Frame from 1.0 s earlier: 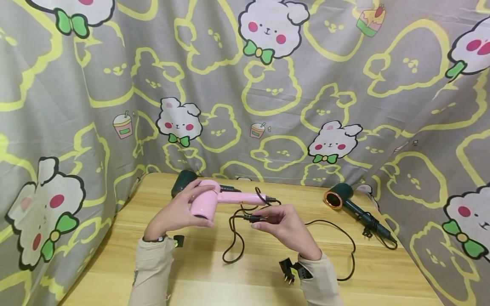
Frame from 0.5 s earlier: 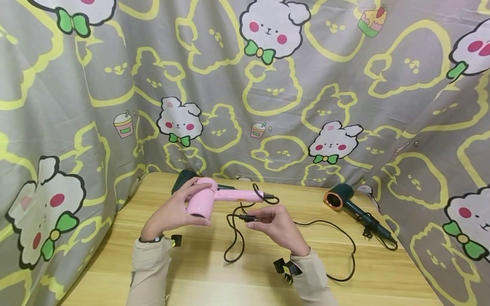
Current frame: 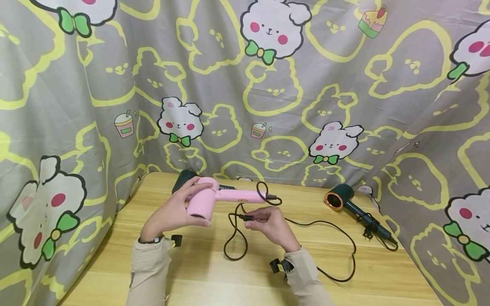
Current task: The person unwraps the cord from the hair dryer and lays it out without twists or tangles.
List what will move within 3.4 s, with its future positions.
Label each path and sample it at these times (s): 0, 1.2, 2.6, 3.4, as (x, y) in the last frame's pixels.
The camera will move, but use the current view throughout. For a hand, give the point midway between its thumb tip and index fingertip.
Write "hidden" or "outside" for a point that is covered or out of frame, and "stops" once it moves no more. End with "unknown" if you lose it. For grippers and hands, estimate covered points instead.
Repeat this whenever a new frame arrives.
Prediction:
pink hair dryer with black cord: (212, 196) (221, 206) (221, 206) (216, 202)
left hand: (211, 206) (221, 215) (221, 212) (215, 210)
right hand: (245, 222) (281, 197) (283, 206) (286, 230)

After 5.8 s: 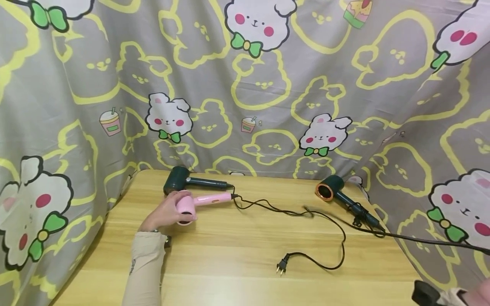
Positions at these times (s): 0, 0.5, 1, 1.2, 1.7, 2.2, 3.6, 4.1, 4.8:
left hand: (191, 207) (190, 208) (186, 211) (184, 212) (183, 212) (181, 211) (257, 178) (278, 185) (282, 184)

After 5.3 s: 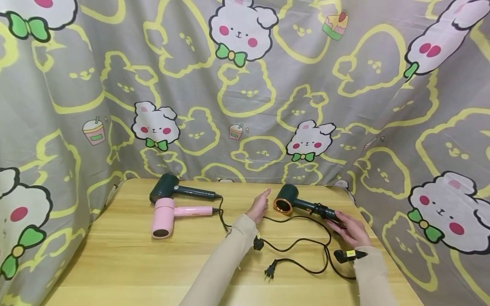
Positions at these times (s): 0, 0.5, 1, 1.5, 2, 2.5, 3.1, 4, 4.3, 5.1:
dark green hair dryer with copper ring and black cord: (296, 201) (290, 202) (280, 196) (255, 191) (230, 192) (210, 197) (207, 200) (203, 199) (205, 200) (208, 205)
left hand: (270, 191) (276, 194) (264, 189) (234, 188) (213, 195) (203, 195) (206, 199) (201, 199) (203, 200) (207, 205)
right hand: (338, 214) (332, 212) (325, 200) (301, 194) (277, 194) (260, 194) (256, 196) (258, 194) (250, 206) (257, 205)

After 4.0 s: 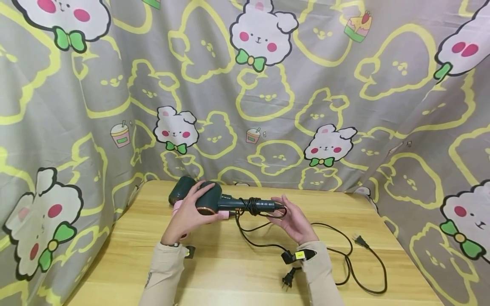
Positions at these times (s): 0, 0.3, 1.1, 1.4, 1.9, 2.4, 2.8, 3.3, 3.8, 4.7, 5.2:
right hand: (276, 199) (267, 211) (274, 209) (279, 205) (283, 200) (275, 203) (262, 221) (248, 243) (246, 244) (278, 216) (293, 198)

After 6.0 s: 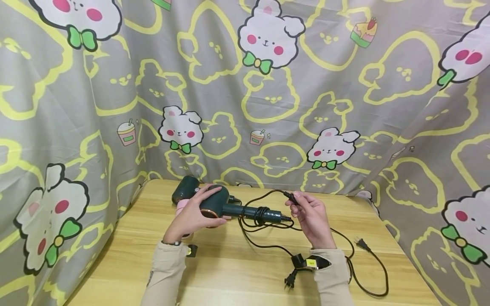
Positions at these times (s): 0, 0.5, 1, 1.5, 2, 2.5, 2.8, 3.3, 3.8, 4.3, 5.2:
right hand: (294, 195) (283, 204) (268, 223) (254, 233) (246, 240) (242, 246) (245, 245) (248, 238) (248, 237) (250, 235) (277, 213)

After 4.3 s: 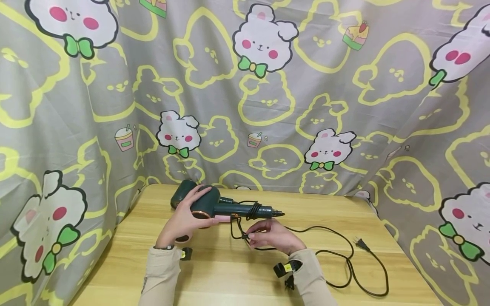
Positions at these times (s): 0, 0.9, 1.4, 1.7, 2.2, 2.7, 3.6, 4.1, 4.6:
right hand: (248, 237) (276, 215) (282, 207) (286, 204) (288, 201) (277, 206) (257, 219) (251, 225) (245, 229)

